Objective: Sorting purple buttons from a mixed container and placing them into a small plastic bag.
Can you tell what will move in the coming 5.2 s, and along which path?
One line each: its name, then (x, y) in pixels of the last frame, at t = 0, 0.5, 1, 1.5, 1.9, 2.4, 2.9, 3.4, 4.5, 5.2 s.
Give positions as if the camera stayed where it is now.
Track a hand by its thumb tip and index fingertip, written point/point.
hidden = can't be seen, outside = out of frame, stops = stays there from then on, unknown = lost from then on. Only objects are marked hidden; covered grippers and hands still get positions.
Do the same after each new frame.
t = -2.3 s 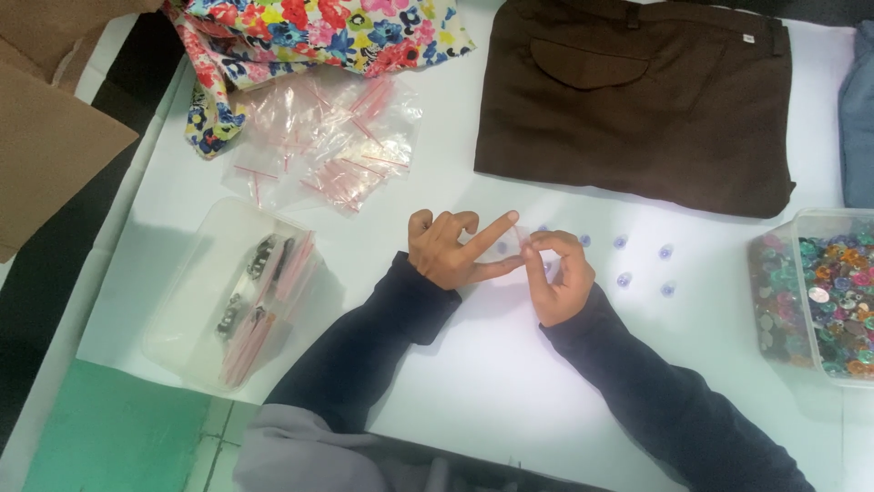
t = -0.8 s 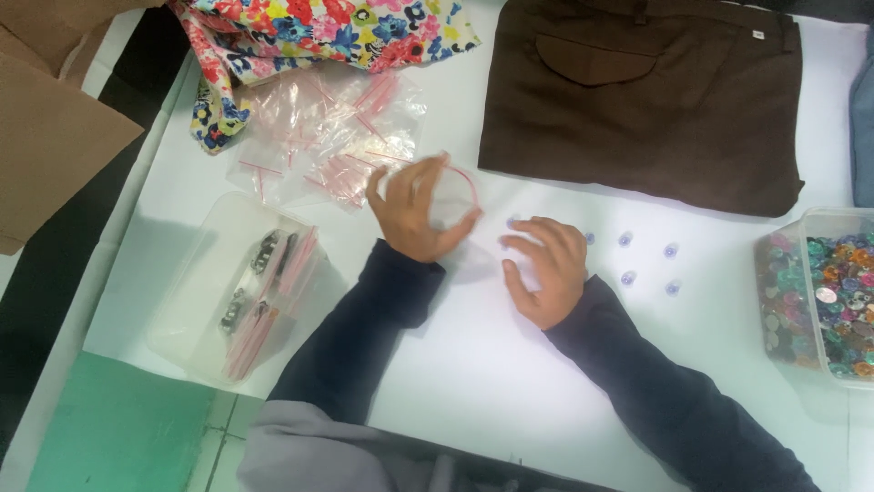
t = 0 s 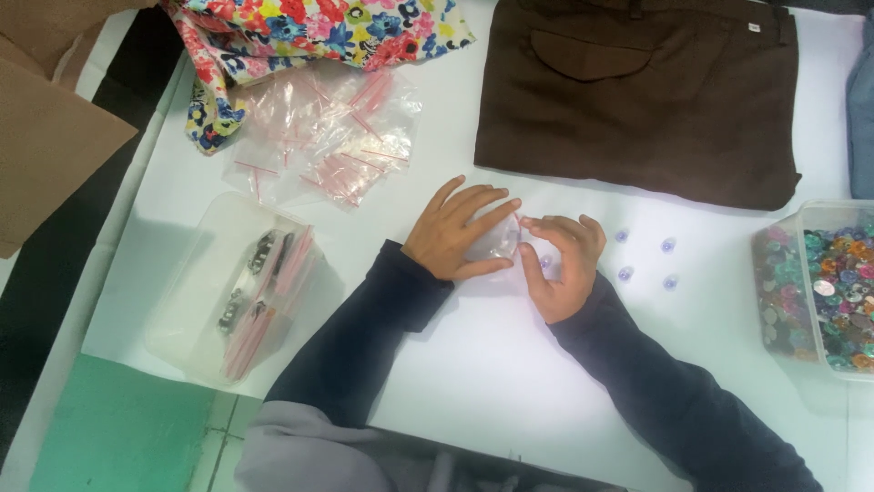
small clear zip bag with red seal: (496, 239) (453, 203) (483, 234) (468, 218) (450, 204) (486, 235) (499, 242) (469, 209) (538, 241) (517, 219)
purple button: (507, 223) (507, 223) (528, 247) hidden hidden hidden hidden hidden hidden hidden
purple button: (544, 225) (544, 225) (544, 225) (544, 225) (544, 225) (529, 243) (528, 245) hidden hidden hidden
purple button: (546, 261) (546, 261) (546, 261) (546, 261) (546, 261) (546, 261) (546, 261) (546, 261) (602, 250) hidden
left hand: (516, 265)/(518, 204) (483, 220)/(445, 160) (509, 258)/(502, 196) (499, 238)/(471, 179) (481, 215)/(438, 165) (514, 256)/(500, 198) (519, 259)/(517, 213) (500, 224)/(470, 168) (561, 260)/(565, 205) (545, 235)/(523, 180)
right hand: (522, 240)/(529, 229) (500, 249)/(495, 226) (533, 248)/(536, 243) (533, 251)/(520, 239) (531, 240)/(516, 222) (528, 247)/(540, 236) (526, 251)/(539, 238) (550, 246)/(556, 233) (593, 254)/(597, 241) (568, 258)/(570, 245)

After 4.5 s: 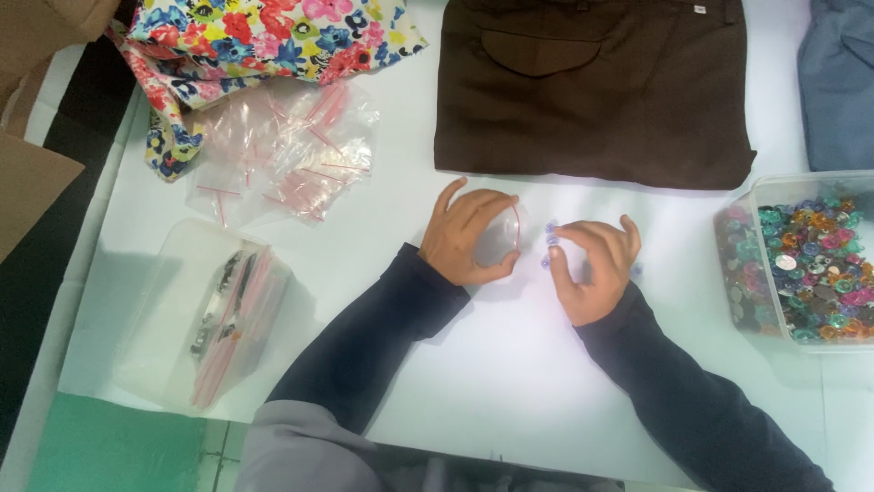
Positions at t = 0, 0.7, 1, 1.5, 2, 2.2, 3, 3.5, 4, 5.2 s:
small clear zip bag with red seal: (496, 236) (472, 217) (492, 231) (509, 252) (480, 227) (503, 246) (489, 228) (569, 250) (579, 255) (534, 210)
purple button: (552, 227) (536, 239) (529, 244) hidden hidden hidden hidden hidden hidden hidden
left hand: (521, 254)/(517, 200) (502, 230)/(473, 178) (519, 255)/(505, 195) (532, 276)/(526, 218) (511, 240)/(484, 186) (525, 268)/(521, 211) (516, 240)/(501, 189) (587, 274)/(591, 218) (597, 280)/(604, 224) (559, 227)/(542, 171)
right hand: (551, 245)/(554, 232) (529, 251)/(531, 238) (536, 250)/(529, 243) (557, 261)/(558, 250) (548, 261)/(543, 254) (552, 261)/(553, 257) (568, 262)/(568, 256) (594, 269)/(598, 260) (623, 264)/(639, 246) (611, 253)/(647, 212)

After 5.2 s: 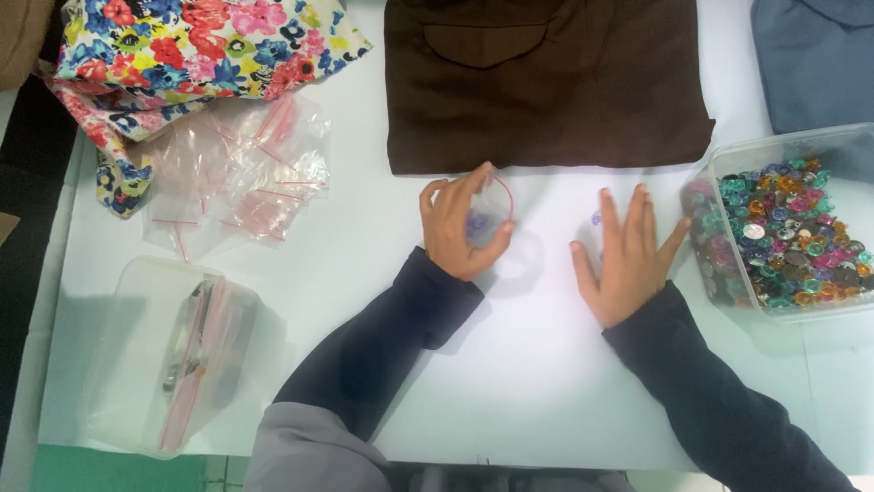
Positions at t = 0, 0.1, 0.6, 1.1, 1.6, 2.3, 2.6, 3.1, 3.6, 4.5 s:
small clear zip bag with red seal: (488, 208) (483, 206) (524, 243) (527, 243) (521, 237) (555, 282) (554, 282) (534, 257) (472, 210) (470, 185)
purple button: (597, 219) (597, 219) (582, 231) hidden hidden hidden hidden hidden hidden hidden
left hand: (516, 222)/(490, 167) (510, 217)/(484, 166) (547, 264)/(542, 209) (548, 265)/(544, 210) (546, 261)/(539, 204) (572, 302)/(578, 255) (573, 304)/(576, 255) (556, 268)/(548, 225) (467, 216)/(462, 198) (461, 214)/(461, 199)
right hand: (575, 241)/(606, 195) (562, 255)/(585, 208) (560, 269)/(565, 232) (552, 282)/(554, 241) (599, 257)/(591, 208) (594, 276)/(605, 255) (587, 293)/(599, 262) (553, 264)/(542, 250) (491, 179)/(480, 200) (482, 204)/(476, 195)

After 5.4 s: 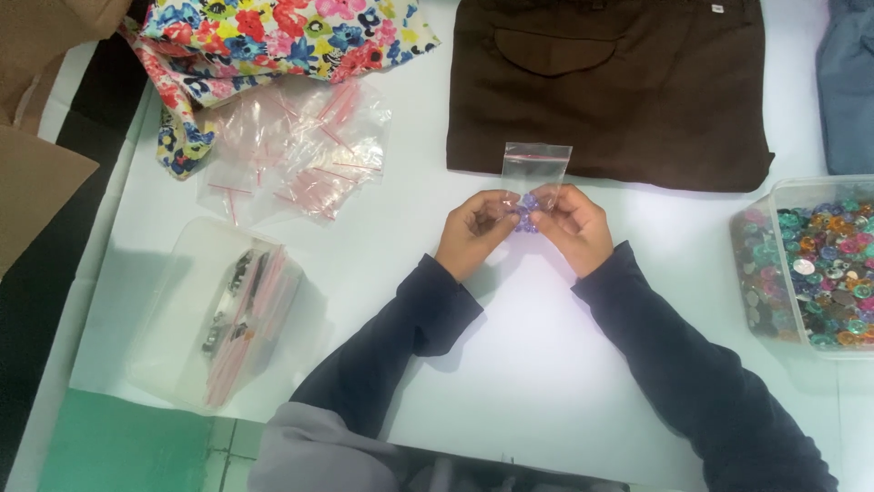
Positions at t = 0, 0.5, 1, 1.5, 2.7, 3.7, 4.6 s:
small clear zip bag with red seal: (533, 186) (539, 184) (518, 189) (520, 190) (509, 197) (529, 194) (522, 185)
left hand: (519, 218)/(519, 196) (518, 221)/(517, 206) (510, 216)/(501, 217) (507, 214)/(508, 210) (508, 227)/(506, 220) (525, 222)/(516, 216) (512, 215)/(510, 211)
right hand: (532, 214)/(533, 197) (537, 209)/(538, 195) (539, 209)/(533, 199) (538, 210)/(532, 202) (536, 209)/(529, 205) (517, 242)/(527, 196) (526, 222)/(530, 207)

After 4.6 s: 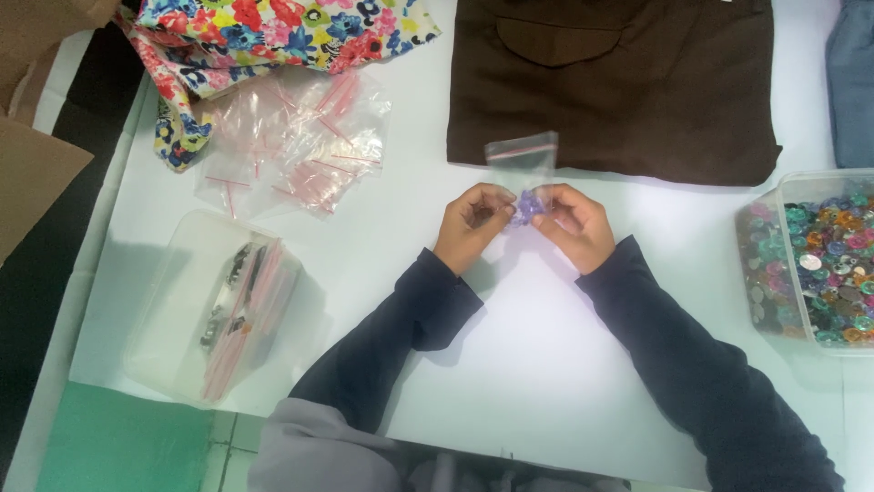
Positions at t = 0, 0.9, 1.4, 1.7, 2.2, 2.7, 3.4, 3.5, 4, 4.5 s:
small clear zip bag with red seal: (524, 179) (538, 190) (537, 194) (533, 200) (526, 201) (526, 199) (525, 206) (524, 209) (531, 205) (539, 213)
left hand: (514, 209)/(512, 205) (514, 209)/(516, 192) (520, 217)/(523, 195) (524, 220)/(528, 206) (524, 220)/(522, 215) (532, 235)/(527, 205) (524, 242)/(523, 212) (524, 241)/(522, 212) (530, 234)/(526, 212) (533, 239)/(524, 210)
right hand: (528, 216)/(532, 201) (546, 199)/(541, 194) (543, 199)/(540, 197) (540, 204)/(538, 202) (532, 215)/(532, 205) (536, 210)/(537, 204) (530, 221)/(530, 213) (527, 223)/(528, 213) (540, 215)/(535, 207) (528, 222)/(530, 210)

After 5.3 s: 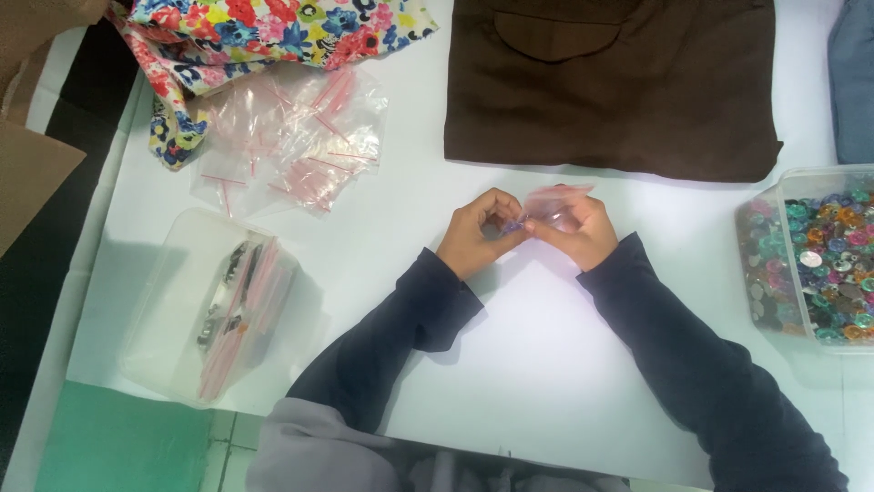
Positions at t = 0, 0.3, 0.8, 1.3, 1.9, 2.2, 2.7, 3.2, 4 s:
small clear zip bag with red seal: (546, 209) (548, 208) (548, 198) (539, 197) (533, 187) (525, 189) (537, 193) (532, 195) (529, 237)
left hand: (529, 233)/(520, 216) (535, 240)/(526, 214) (517, 221)/(520, 208) (526, 224)/(520, 216) (523, 217)/(516, 216) (518, 218)/(509, 215) (519, 228)/(515, 220) (518, 225)/(510, 224) (513, 211)/(512, 220)
right hand: (519, 226)/(527, 208) (527, 219)/(536, 204) (520, 234)/(530, 193) (520, 236)/(524, 200) (523, 228)/(528, 200) (529, 225)/(533, 202) (544, 225)/(543, 210) (546, 223)/(544, 209) (546, 228)/(544, 224)

